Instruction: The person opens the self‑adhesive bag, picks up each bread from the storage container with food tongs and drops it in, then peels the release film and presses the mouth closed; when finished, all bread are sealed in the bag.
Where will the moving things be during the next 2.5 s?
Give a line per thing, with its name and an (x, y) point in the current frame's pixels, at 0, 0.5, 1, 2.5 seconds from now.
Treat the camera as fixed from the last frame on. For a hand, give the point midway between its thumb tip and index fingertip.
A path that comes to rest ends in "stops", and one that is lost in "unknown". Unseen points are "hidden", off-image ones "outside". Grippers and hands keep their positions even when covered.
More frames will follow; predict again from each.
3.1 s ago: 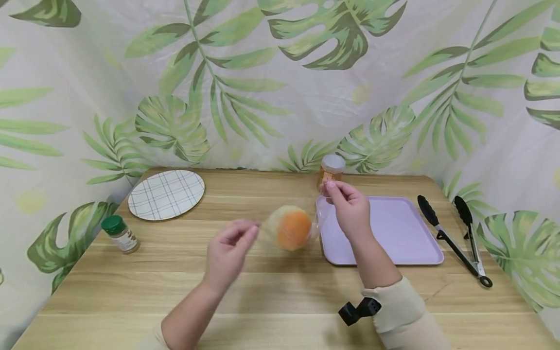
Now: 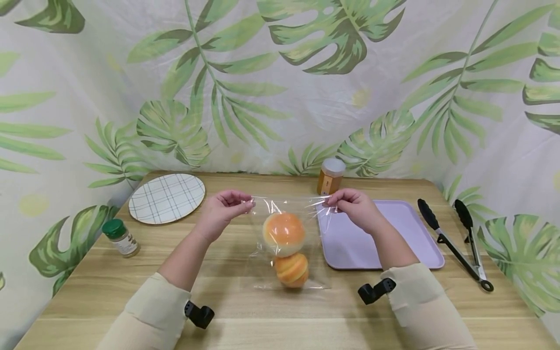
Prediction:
left hand: (242, 202) (242, 203) (242, 197) (257, 209)
right hand: (323, 203) (315, 205) (317, 200) (291, 216)

